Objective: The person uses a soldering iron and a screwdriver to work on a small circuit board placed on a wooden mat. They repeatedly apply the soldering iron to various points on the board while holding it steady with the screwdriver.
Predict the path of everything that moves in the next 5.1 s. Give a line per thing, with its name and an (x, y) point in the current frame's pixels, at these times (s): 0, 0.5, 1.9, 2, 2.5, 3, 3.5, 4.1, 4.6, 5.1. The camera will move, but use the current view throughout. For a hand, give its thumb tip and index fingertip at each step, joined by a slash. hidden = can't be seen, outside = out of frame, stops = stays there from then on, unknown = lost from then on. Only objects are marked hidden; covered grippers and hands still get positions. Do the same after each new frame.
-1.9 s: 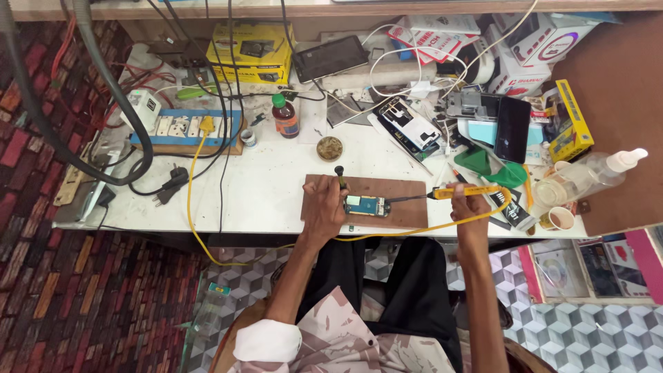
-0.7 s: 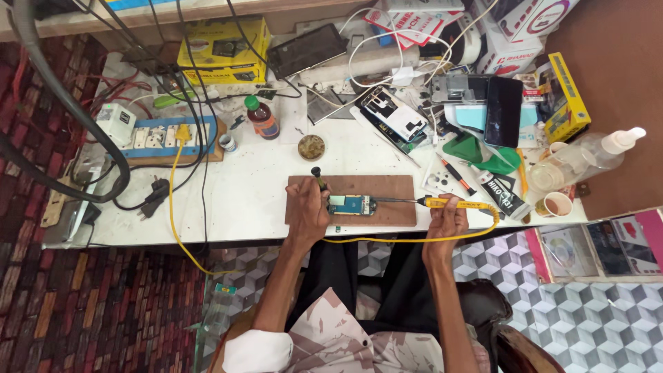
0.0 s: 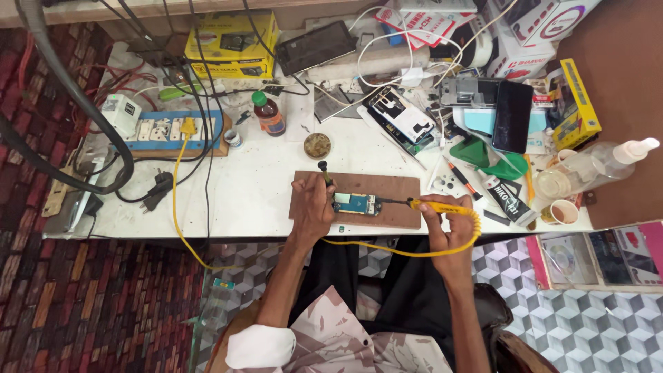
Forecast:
yellow soldering iron: (425, 205) (427, 203) (434, 197) (434, 197) (430, 216) (444, 209) (473, 221) (468, 229) (469, 232) (465, 208)
black and green screwdriver: (326, 177) (328, 176) (324, 180) (321, 180) (317, 187) (355, 220) (342, 215) (345, 196) (333, 182) (331, 176)
small blue circuit board: (355, 204) (355, 204) (355, 209) (355, 210) (367, 215) (371, 207) (367, 201) stops
left hand: (329, 187)/(331, 188) (331, 186)/(332, 187) (328, 187)/(333, 187) (324, 187)/(330, 189) (321, 188)/(331, 189) (358, 232)/(365, 227) (332, 220)/(347, 203) (342, 205)/(343, 193) (336, 191)/(335, 182) (336, 180)/(339, 181)
right hand: (423, 205)/(424, 200) (430, 195)/(431, 196) (438, 188)/(441, 193) (437, 190)/(440, 195) (433, 210)/(435, 213) (464, 216)/(451, 220) (496, 229)/(483, 233) (487, 239)/(480, 239) (491, 243)/(483, 241) (496, 222)/(480, 212)

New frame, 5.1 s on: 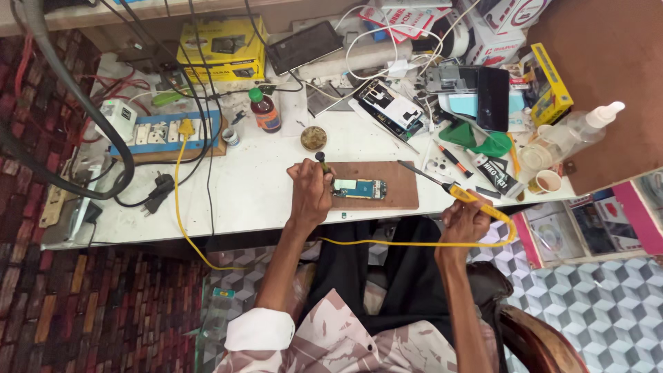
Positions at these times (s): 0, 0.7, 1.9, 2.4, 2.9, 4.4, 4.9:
yellow soldering iron: (454, 191) (450, 188) (442, 183) (440, 183) (441, 180) (439, 171) (435, 180)
black and green screwdriver: (324, 168) (331, 168) (326, 164) (327, 164) (332, 169) (339, 163) (334, 168)
left hand: (330, 171)/(332, 173) (336, 174)/(337, 173) (331, 176)/(327, 177) (331, 174)/(326, 174) (335, 182)/(331, 182) (341, 179)/(339, 178) (337, 183)/(336, 182)
right hand: (484, 200)/(468, 194) (479, 194)/(461, 188) (472, 177)/(454, 180) (469, 176)/(455, 180) (464, 170)/(455, 177) (444, 170)/(444, 168) (439, 178)/(442, 172)

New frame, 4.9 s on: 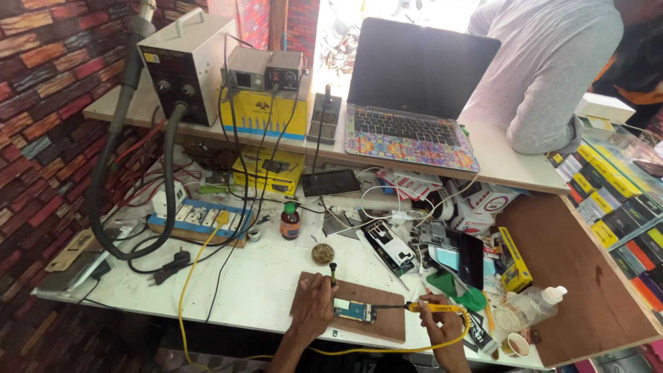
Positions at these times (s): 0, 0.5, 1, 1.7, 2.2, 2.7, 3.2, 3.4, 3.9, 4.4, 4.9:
yellow soldering iron: (416, 307) (415, 312) (398, 269) (360, 259) (364, 260) (355, 267) (350, 270) (350, 270) (353, 267) (346, 268) (414, 297)
black and green screwdriver: (334, 278) (327, 276) (319, 275) (292, 278) (304, 280) (314, 275) (314, 273) (314, 272) (316, 269) (312, 270) (307, 270)
left hand: (334, 291)/(333, 291) (327, 290)/(328, 288) (322, 288)/(321, 282) (300, 282)/(301, 283) (311, 285)/(312, 285) (317, 283)/(317, 284) (317, 282)/(317, 286) (316, 283)/(317, 286) (317, 282)/(318, 283) (315, 280)/(315, 282) (313, 281)/(314, 274)
right hand: (420, 304)/(421, 301) (421, 306)/(418, 306) (408, 268)/(403, 266) (365, 265)/(367, 259) (370, 263)/(368, 259) (359, 272)/(361, 266) (354, 274)/(355, 270) (354, 275)/(355, 270) (355, 274)/(355, 266) (349, 273)/(349, 265) (439, 308)/(427, 300)

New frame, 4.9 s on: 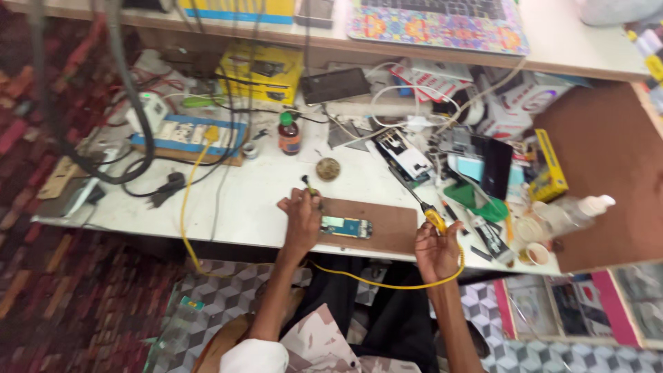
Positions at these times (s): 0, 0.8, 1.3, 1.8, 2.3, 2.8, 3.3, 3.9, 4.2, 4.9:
yellow soldering iron: (431, 216) (427, 232) (420, 225) (422, 235) (421, 250) (416, 255) (408, 253) (395, 247) (396, 252) (400, 263)
black and green screwdriver: (311, 191) (311, 191) (316, 208) stops
left hand: (318, 203)/(320, 194) (317, 194)/(323, 195) (322, 209)/(323, 212) (318, 216)/(320, 204) (320, 213)/(322, 198) (320, 215)/(323, 209) stops
right hand: (459, 227)/(445, 218) (456, 244)/(436, 227) (441, 236)/(433, 224) (444, 243)/(431, 234) (432, 257)/(426, 249) (425, 261)/(419, 254) (415, 262)/(410, 255) (398, 254)/(400, 248) (398, 261)/(400, 255) (403, 278)/(403, 272)

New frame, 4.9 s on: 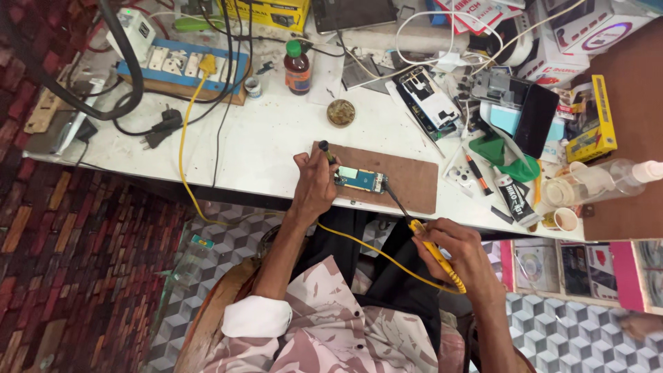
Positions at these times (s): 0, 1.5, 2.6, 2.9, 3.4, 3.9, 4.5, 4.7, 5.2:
yellow soldering iron: (417, 228) (430, 216) (439, 173) (436, 173) (432, 183) (436, 189) (438, 187) (438, 190) (446, 195)
left hand: (329, 168)/(334, 165) (327, 169)/(333, 159) (328, 166)/(334, 158) (328, 168)/(335, 157) (330, 163)/(335, 155) (328, 164)/(334, 155) (332, 164)/(333, 149) stops
right hand: (419, 243)/(420, 238) (430, 231)/(433, 220) (461, 188)/(444, 170) (458, 188)/(442, 170) (464, 185)/(438, 180) (475, 187)/(444, 189) (477, 188)/(449, 188) (480, 189)/(451, 191) (484, 190)/(465, 194)

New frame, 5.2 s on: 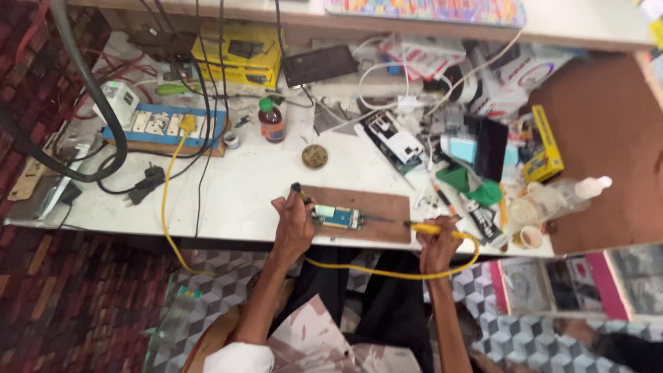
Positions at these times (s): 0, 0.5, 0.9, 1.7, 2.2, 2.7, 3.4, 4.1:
yellow soldering iron: (421, 227) (410, 237) (402, 222) (404, 226) (396, 230) (401, 227) (394, 232) (394, 228)
black and green screwdriver: (305, 198) (309, 207) (311, 186) (308, 192) (307, 191) (304, 187) (308, 197) (323, 201)
small blue circuit board: (338, 217) (338, 217) (338, 217) (338, 217) (338, 217) (339, 207) (342, 216) (353, 211)
left hand: (309, 208)/(309, 194) (313, 217)/(307, 196) (314, 203)/(311, 183) (313, 206)/(313, 191) (311, 201)/(313, 199) (309, 202)/(310, 193) (313, 205)/(318, 205) (323, 214)/(324, 204)
right hand: (454, 219)/(437, 224) (417, 224)/(413, 227) (400, 219)/(409, 229) (397, 230)/(403, 227) (393, 233)/(391, 223) (404, 220)/(407, 228) (389, 224)/(391, 228) (392, 221)/(393, 229)

